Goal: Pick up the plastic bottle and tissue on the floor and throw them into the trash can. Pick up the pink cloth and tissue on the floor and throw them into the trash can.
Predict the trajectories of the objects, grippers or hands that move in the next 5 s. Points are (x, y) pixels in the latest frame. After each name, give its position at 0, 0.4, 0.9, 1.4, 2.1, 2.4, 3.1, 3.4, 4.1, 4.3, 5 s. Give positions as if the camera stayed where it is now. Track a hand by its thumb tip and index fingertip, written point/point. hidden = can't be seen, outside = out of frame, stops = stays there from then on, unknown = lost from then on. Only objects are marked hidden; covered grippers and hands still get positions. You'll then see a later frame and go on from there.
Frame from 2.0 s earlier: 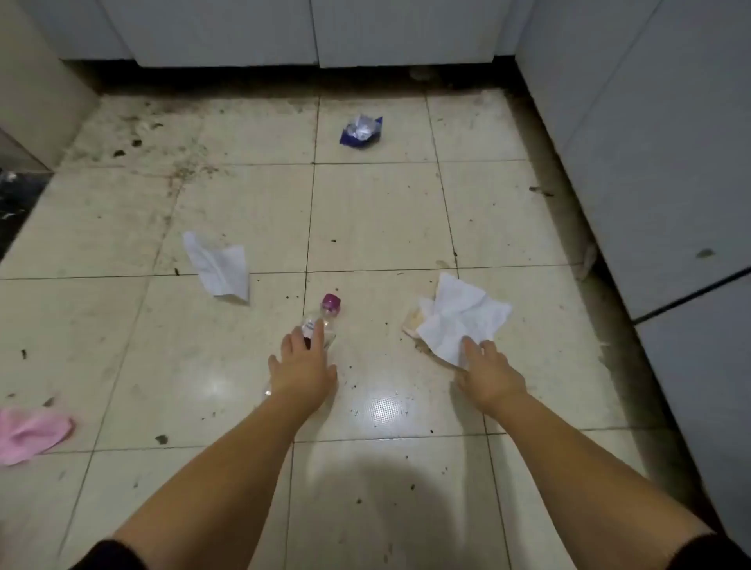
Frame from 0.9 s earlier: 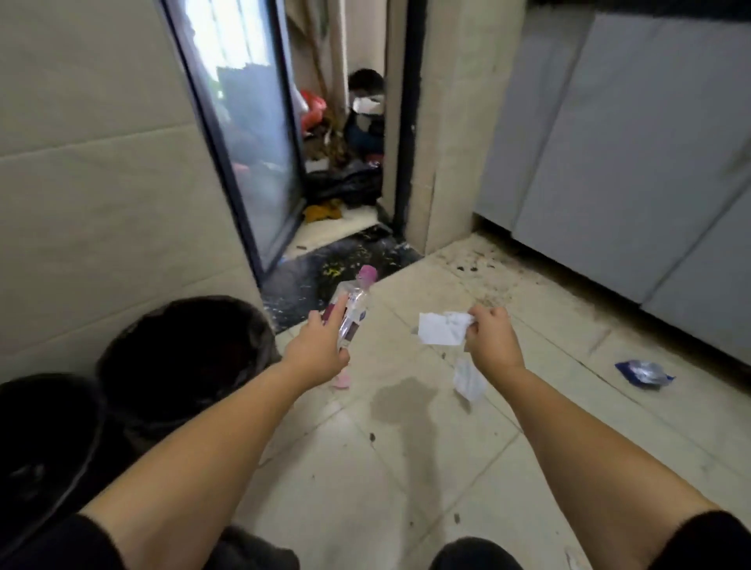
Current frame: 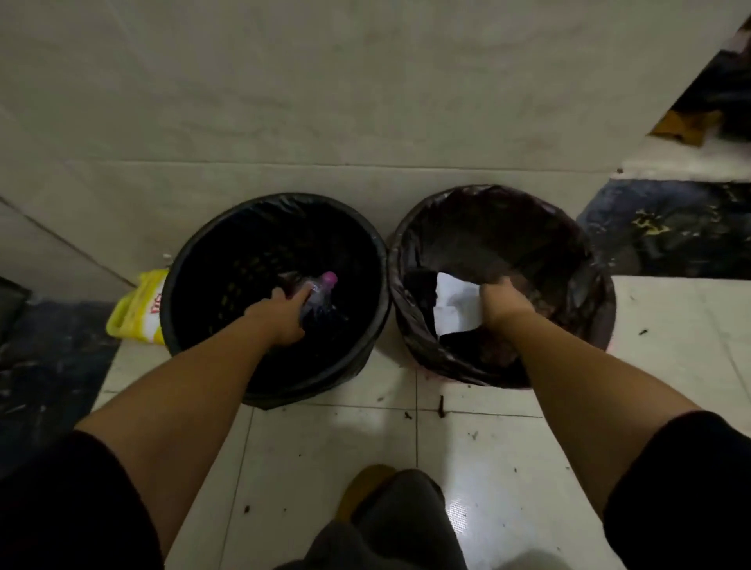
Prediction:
small clear bottle with purple cap: (310, 300) (318, 320) hidden hidden hidden hidden hidden hidden hidden hidden hidden
white tissue: (456, 306) (466, 322) (472, 314) (472, 314) (472, 314) (472, 314) (472, 314) (472, 314) hidden hidden hidden
white tissue: outside outside outside outside outside outside (694, 255) (512, 292) hidden hidden hidden
pink cloth: (599, 376) (599, 376) (599, 376) (599, 376) (596, 355) (638, 387) (588, 250) (491, 291) hidden hidden hidden
left hand: (303, 327)/(307, 279) (313, 345)/(310, 302) (498, 254)/(486, 191) outside (592, 377)/(589, 363) (610, 379)/(609, 382) (551, 245)/(563, 252) (474, 286)/(473, 291) (708, 294)/(697, 246) outside outside
right hand: (484, 303)/(485, 291) (468, 310)/(480, 295) (736, 305)/(749, 269) outside outside outside (716, 263)/(702, 244) (531, 291)/(516, 275) outside outside outside

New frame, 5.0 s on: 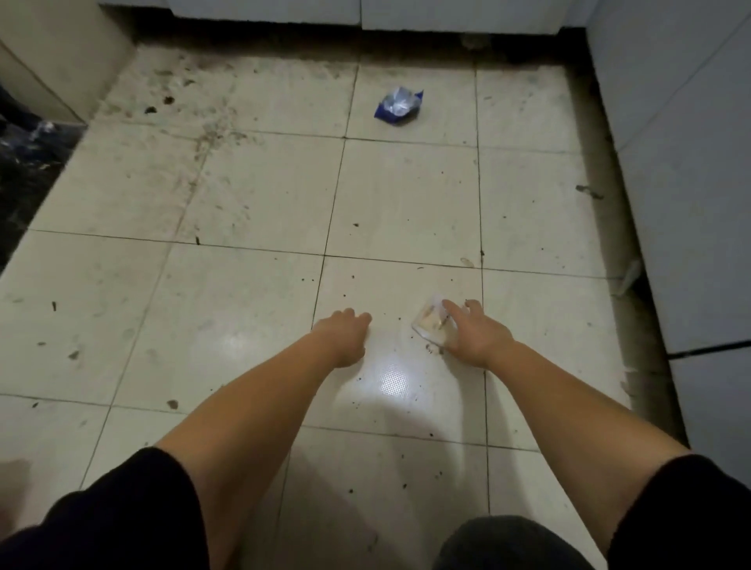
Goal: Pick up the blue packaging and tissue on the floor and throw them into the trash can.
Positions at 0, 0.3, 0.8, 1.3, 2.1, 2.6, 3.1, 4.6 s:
stained tissue: (433, 321) (437, 325) (560, 256) (482, 140) (459, 154) (500, 145) outside outside
blue and silver wrapper: (399, 105) (399, 105) (399, 105) (399, 105) (419, 132) (431, 125) outside hidden
left hand: (358, 340)/(364, 319) (359, 364)/(368, 340) (401, 262)/(402, 238) (400, 131)/(407, 116) (401, 130)/(412, 124) (405, 124)/(416, 122) outside unknown
right hand: (444, 337)/(445, 305) (451, 344)/(448, 324) (563, 270)/(555, 261) (493, 162)/(489, 156) (473, 167)/(471, 166) (509, 171)/(505, 166) (78, 191)/(78, 183) unknown

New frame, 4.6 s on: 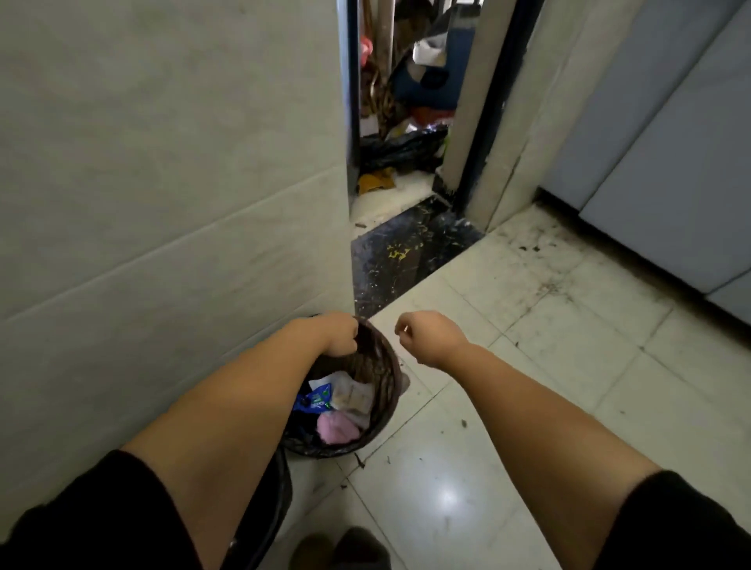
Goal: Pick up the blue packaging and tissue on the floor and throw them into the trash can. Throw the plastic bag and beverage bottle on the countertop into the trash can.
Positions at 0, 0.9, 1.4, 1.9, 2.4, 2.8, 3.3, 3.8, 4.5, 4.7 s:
clear plastic zip bag: hidden hidden hidden hidden hidden hidden hidden outside (325, 341) (333, 373)
red-labelled beverage bottle: hidden hidden hidden hidden hidden hidden hidden hidden (480, 350) (462, 373)

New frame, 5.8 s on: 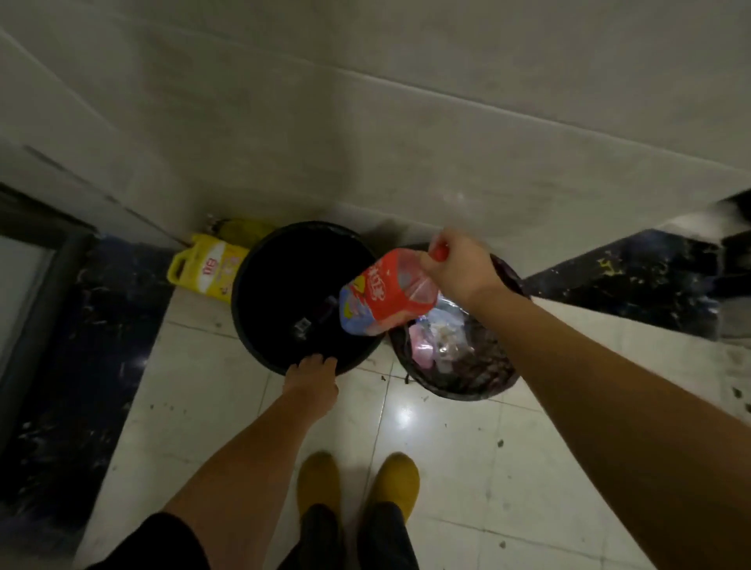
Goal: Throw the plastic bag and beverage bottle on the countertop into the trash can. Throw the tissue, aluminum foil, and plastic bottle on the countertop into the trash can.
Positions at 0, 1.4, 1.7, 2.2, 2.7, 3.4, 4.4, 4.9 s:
red-labelled beverage bottle: (388, 290) (326, 296) stops
left hand: (331, 380)/(332, 355) (319, 55)/(285, 10) unknown
right hand: (417, 259)/(430, 262) outside unknown

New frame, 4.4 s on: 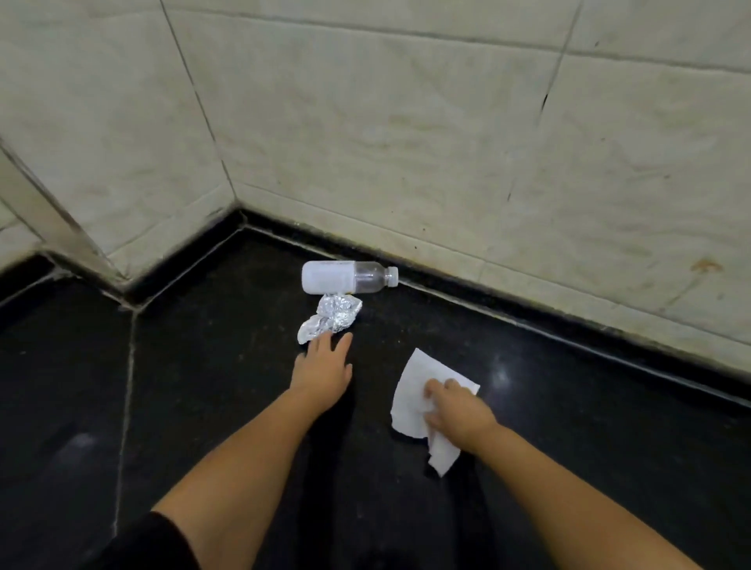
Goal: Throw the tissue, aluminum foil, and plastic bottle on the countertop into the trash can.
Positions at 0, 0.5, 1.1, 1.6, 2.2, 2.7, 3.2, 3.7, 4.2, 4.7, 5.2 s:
white tissue: (425, 403) (405, 337) (389, 334) (415, 353) outside hidden hidden hidden hidden hidden hidden
crumpled aluminum foil: (331, 316) (339, 304) (332, 305) (279, 330) outside hidden hidden hidden hidden hidden hidden
clear bottle with white label: (347, 277) (347, 277) (343, 263) (356, 285) outside hidden hidden hidden hidden hidden hidden
left hand: (349, 362)/(345, 330) (335, 332)/(348, 307) (328, 330)/(344, 309) (279, 355)/(286, 330) outside unknown
right hand: (428, 415)/(428, 396) (396, 307)/(405, 315) (372, 296)/(387, 286) (388, 319)/(407, 309) outside/(196, 568) unknown

